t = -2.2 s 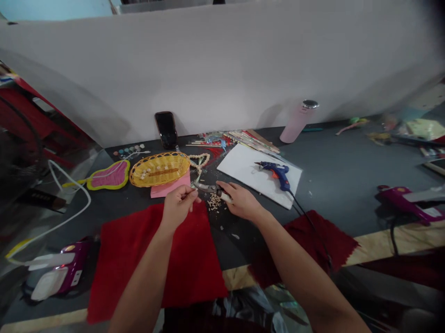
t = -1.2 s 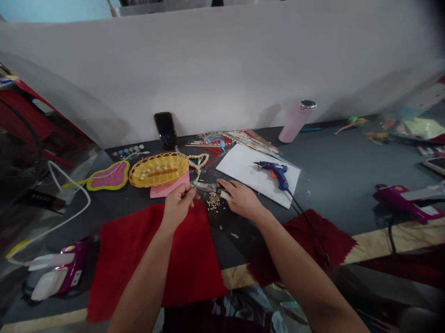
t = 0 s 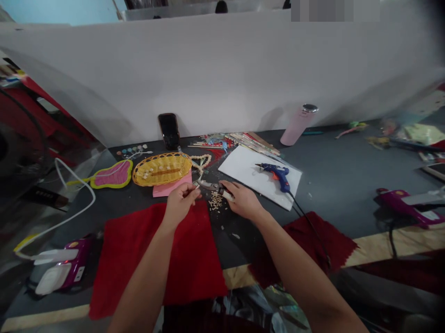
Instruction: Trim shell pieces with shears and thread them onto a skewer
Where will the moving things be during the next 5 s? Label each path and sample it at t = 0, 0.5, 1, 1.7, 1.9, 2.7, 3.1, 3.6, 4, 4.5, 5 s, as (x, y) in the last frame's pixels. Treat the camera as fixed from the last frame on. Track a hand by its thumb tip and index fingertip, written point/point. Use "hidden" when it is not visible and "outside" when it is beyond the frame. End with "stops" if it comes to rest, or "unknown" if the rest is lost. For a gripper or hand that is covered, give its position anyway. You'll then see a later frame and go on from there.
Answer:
red-handled pruning shears: (218, 190) (218, 192) (217, 189) (219, 192) (219, 193) (218, 192) (217, 194) (218, 197) (226, 182) (233, 185) (231, 183)
thin wooden skewer: (194, 189) (193, 192) (192, 187) (193, 191) (193, 192) (193, 190) (191, 192) (192, 192) (192, 189) (176, 199) (205, 173)
left hand: (200, 191)/(198, 191) (199, 195)/(196, 199) (194, 189)/(195, 188) (198, 193)/(195, 196) (198, 194)/(194, 198) (199, 192)/(199, 195) (197, 192)/(194, 198) (197, 192)/(196, 198) (197, 192)/(196, 193) (201, 183)/(202, 183) (207, 180)/(208, 181)
right hand: (228, 197)/(220, 182) (229, 200)/(218, 183) (226, 199)/(219, 184) (225, 199)/(219, 183) (227, 201)/(218, 183) (229, 200)/(218, 182) (228, 200)/(217, 185) (225, 204)/(214, 193) (228, 193)/(231, 176) (231, 192)/(234, 181) (231, 190)/(224, 187)

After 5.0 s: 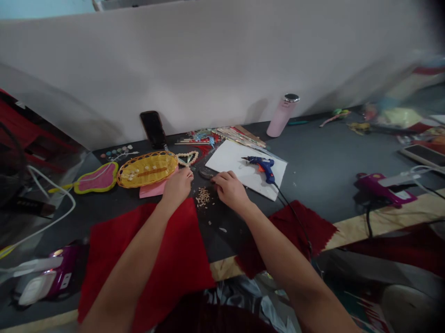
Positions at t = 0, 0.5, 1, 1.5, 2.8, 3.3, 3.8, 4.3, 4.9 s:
thin wooden skewer: (189, 170) (180, 216) (182, 217) (184, 217) (185, 217) (186, 211) (184, 215) stops
left hand: (192, 178)/(193, 179) (190, 195)/(190, 192) (194, 197)/(194, 193) (197, 198)/(197, 198) (199, 200)/(197, 194) (198, 200)/(200, 190) (198, 200)/(199, 201) stops
right hand: (216, 186)/(210, 183) (211, 195)/(209, 196) (205, 193)/(201, 195) (201, 199)/(199, 201) (200, 197)/(202, 201) (204, 191)/(204, 195) (200, 196)/(200, 201) (197, 197)/(200, 202) (202, 193)/(203, 198)

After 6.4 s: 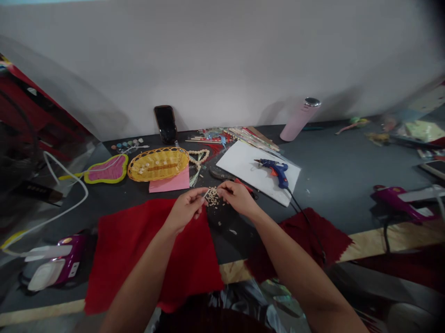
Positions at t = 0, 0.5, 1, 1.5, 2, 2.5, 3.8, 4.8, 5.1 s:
thin wooden skewer: (202, 197) (204, 199) (198, 205) (188, 213) (186, 211) stops
left hand: (206, 200)/(209, 189) (209, 201)/(212, 192) (209, 199)/(209, 200) (209, 200)/(211, 199) (207, 199)/(208, 199) stops
right hand: (219, 190)/(218, 193) (216, 191)/(216, 196) (211, 195)/(213, 199) (211, 194)/(212, 199) (212, 196)/(209, 198) (212, 197)/(211, 200) (213, 198)/(215, 203) stops

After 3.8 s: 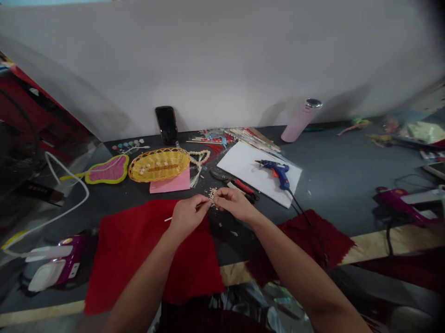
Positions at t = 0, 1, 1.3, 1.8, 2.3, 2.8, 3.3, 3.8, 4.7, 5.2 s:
red-handled pruning shears: (229, 180) (229, 180) (229, 180) (229, 180) (229, 181) (225, 175) (212, 188) stops
thin wooden skewer: (188, 209) (188, 209) (187, 209) (183, 209) (182, 206) (189, 188) (185, 186) (186, 190) (189, 193) (189, 192)
left hand: (209, 203)/(211, 202) (209, 202)/(210, 203) (208, 202)/(209, 203) (204, 199)/(205, 200) (200, 196)/(201, 196) (192, 190)/(194, 190) (187, 187)/(190, 186) (194, 191)/(196, 192) (197, 192)/(200, 195) (197, 193)/(200, 196)
right hand: (214, 199)/(216, 204) (213, 199)/(215, 205) (214, 199)/(215, 204) (224, 188)/(220, 186) (232, 186)/(235, 187) (229, 193)/(222, 182) (226, 203)/(215, 193) (226, 204)/(215, 194) (224, 202)/(214, 180) (225, 201)/(213, 182)

